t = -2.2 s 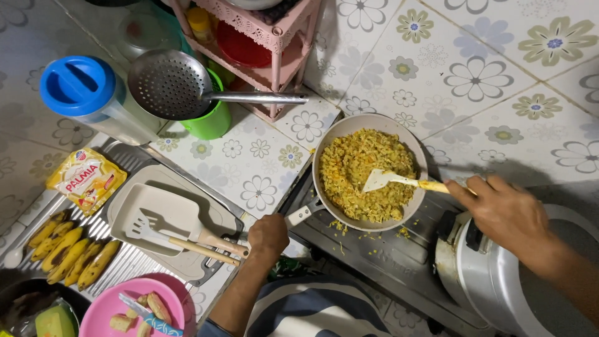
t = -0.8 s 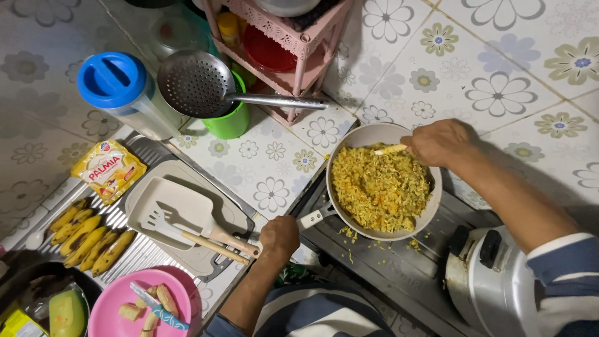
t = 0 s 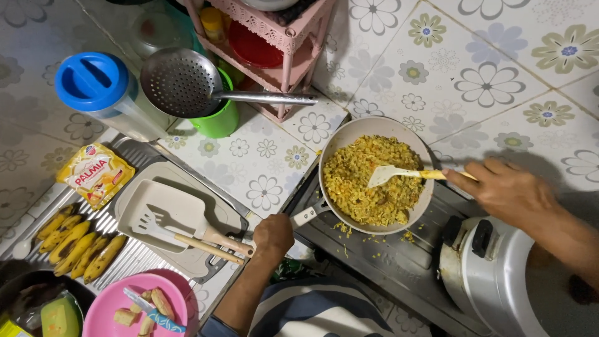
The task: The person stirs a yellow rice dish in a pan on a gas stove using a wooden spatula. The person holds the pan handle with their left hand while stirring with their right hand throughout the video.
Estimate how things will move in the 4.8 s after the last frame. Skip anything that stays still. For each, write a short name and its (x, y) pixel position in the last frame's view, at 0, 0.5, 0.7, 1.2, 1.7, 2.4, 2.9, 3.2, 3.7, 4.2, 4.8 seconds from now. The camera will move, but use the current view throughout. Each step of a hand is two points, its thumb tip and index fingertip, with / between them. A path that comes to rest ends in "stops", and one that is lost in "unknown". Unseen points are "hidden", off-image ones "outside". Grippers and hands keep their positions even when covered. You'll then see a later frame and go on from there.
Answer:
white spatula with wooden handle: (421, 174) (450, 179) (451, 157) (421, 138) (389, 161) (419, 182) (440, 186) (454, 204) (412, 227) (430, 241) (389, 205)
left hand: (279, 235)/(282, 240) (280, 235)/(283, 236) (281, 235)/(282, 237) (281, 234)/(282, 238) (283, 234)/(281, 235) (281, 235)/(282, 239) (281, 236)/(282, 233) (281, 234)/(280, 229) (291, 236)/(285, 227) stops
right hand: (482, 178)/(451, 169) (522, 191)/(487, 176) (521, 172)/(499, 154) (462, 153)/(455, 147) (423, 170)/(424, 166) (468, 190)/(442, 180) (501, 214)/(472, 195) (504, 257)/(491, 221) (426, 267)/(436, 250) (451, 283)/(453, 263) (399, 216)/(407, 227)

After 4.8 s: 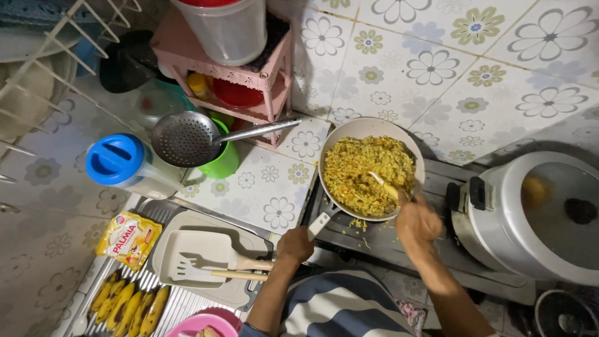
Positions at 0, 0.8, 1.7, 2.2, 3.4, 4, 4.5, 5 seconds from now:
white spatula with wooden handle: (388, 189) (397, 164) (407, 190) (399, 177) (394, 171) (438, 192) (431, 185) (445, 198)
right hand: (400, 195)/(410, 204) (406, 180)/(420, 189) (431, 205)/(421, 196) (414, 187)/(417, 191) (396, 185)/(413, 193) (474, 212)/(479, 224) (470, 202)/(456, 190) (484, 214)/(469, 202)

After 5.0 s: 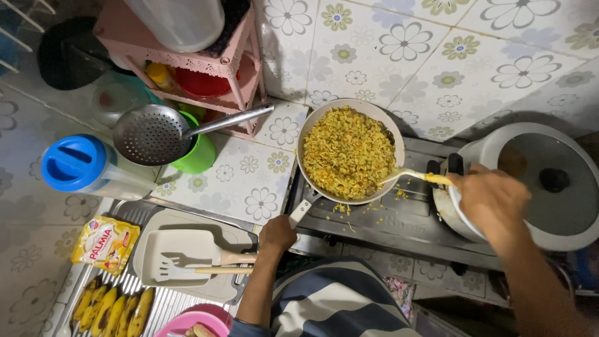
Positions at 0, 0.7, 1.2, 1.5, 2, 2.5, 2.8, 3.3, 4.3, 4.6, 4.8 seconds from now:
white spatula with wooden handle: (426, 177) (405, 166) (386, 178) (394, 156) (415, 157) (404, 168) (385, 188) (373, 170) (389, 150) (396, 148) (402, 147)
right hand: (463, 191)/(449, 179) (437, 189)/(438, 176) (413, 203)/(414, 192) (423, 186)/(422, 174) (447, 143)/(450, 159) (404, 159)/(412, 160) (397, 199)/(405, 193) (382, 172)/(385, 180) (416, 147)/(415, 160) (425, 144)/(423, 159) (432, 144)/(429, 157)

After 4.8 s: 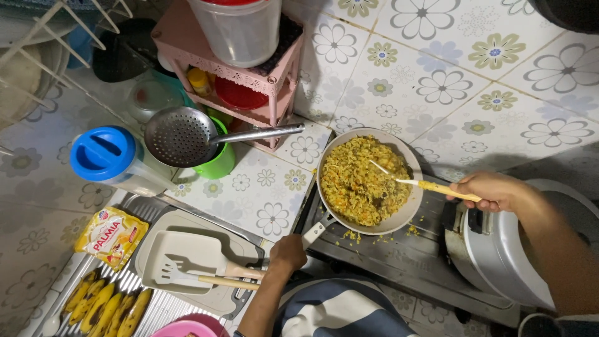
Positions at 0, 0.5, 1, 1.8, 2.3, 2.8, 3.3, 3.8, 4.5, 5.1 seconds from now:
white spatula with wooden handle: (422, 184) (435, 191) (433, 209) (395, 192) (397, 203) (390, 199) (401, 208) (415, 211) (438, 200) (408, 223)
right hand: (453, 186)/(448, 199) (468, 190)/(467, 207) (464, 205)/(467, 221) (411, 208)/(406, 216) (406, 213)/(407, 206) (412, 217)/(414, 236) (422, 226)/(413, 232) (437, 227)/(426, 238) (476, 195)/(478, 213) (421, 226)/(439, 232)

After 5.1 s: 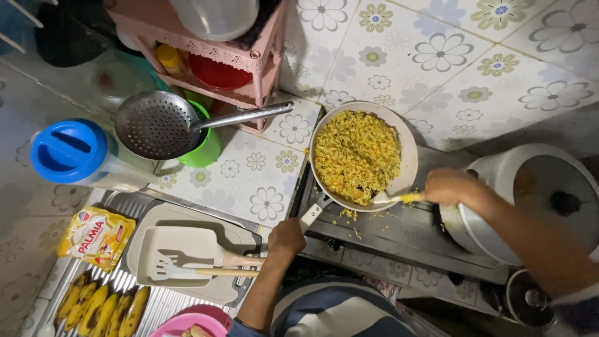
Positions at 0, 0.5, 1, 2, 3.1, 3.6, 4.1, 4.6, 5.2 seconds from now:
white spatula with wooden handle: (405, 198) (357, 198) (371, 186) (407, 186) (420, 184) (398, 206) (375, 205) (345, 198) (340, 188)
right hand: (418, 199)/(436, 204) (363, 210)/(365, 222) (387, 195)/(385, 208) (427, 199)/(423, 213) (444, 193)/(460, 215) (433, 207)/(441, 219) (403, 209)/(400, 212) (346, 205)/(346, 210) (337, 179)/(341, 189)

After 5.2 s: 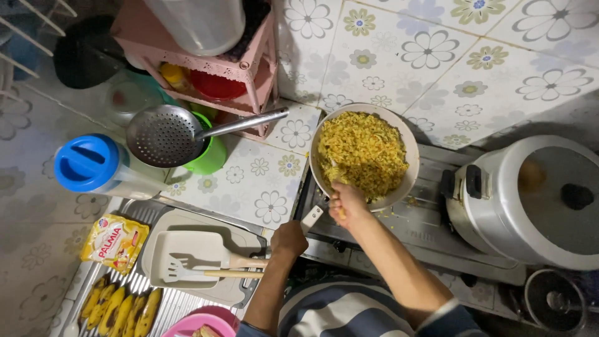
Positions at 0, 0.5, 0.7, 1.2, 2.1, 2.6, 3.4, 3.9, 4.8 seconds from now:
white spatula with wooden handle: (337, 189) (380, 191) (392, 193) (412, 194) (423, 185) (416, 145) (382, 111) (354, 139) (429, 132)
right hand: (334, 180)/(338, 189) (391, 199)/(392, 207) (406, 203)/(404, 209) (437, 209)/(429, 218) (449, 207)/(436, 209) (465, 161)/(440, 142) (421, 120)/(404, 105) (371, 134)/(374, 124) (482, 151)/(460, 131)

